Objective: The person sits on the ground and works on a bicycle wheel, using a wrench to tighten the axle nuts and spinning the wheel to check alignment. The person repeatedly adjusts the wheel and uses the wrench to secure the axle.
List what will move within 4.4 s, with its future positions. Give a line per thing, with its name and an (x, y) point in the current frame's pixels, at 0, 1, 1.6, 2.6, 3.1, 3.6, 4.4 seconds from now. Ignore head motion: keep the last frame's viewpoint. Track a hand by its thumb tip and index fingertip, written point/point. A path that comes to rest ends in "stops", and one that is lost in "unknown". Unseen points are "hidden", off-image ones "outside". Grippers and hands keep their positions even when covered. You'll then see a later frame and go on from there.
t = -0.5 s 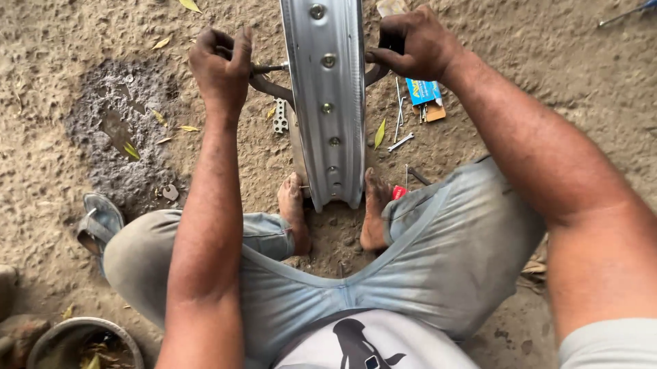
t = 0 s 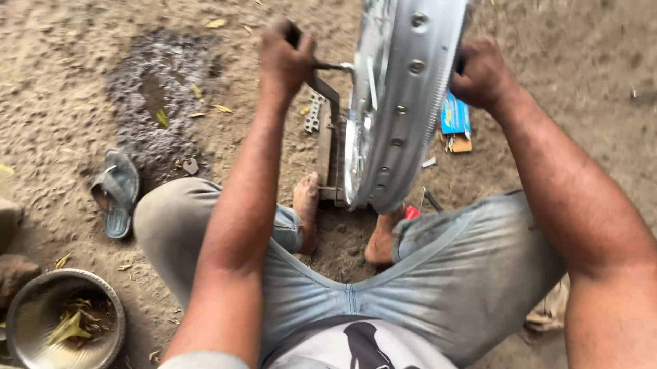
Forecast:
silver spoked wheel: (400, 82) (391, 79) (389, 81) (395, 66) (402, 58) (402, 64) (400, 91)
left hand: (310, 31)/(302, 46) (306, 31)/(298, 43) (303, 29)/(296, 41) (342, 65)/(338, 76) (356, 65)/(352, 67) (357, 65)/(353, 60) (351, 66)/(346, 65)
right hand: (433, 64)/(449, 72) (432, 68)/(446, 74) (428, 63)/(449, 74) (408, 83)/(405, 72) (416, 70)/(418, 58) outside (386, 140)/(408, 123)

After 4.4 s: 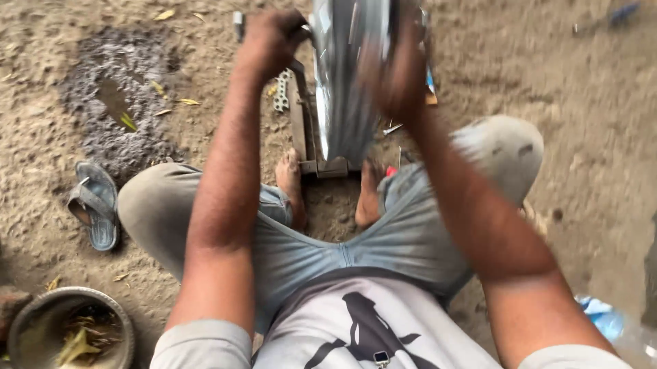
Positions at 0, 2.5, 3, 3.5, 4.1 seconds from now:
silver spoked wheel: (354, 46) hidden hidden (338, 100) (338, 100)
right hand: (347, 91)/(365, 71) (361, 174)/(365, 155) (393, 136)/(400, 124) (344, 236)/(335, 221) (310, 250)/(300, 234)

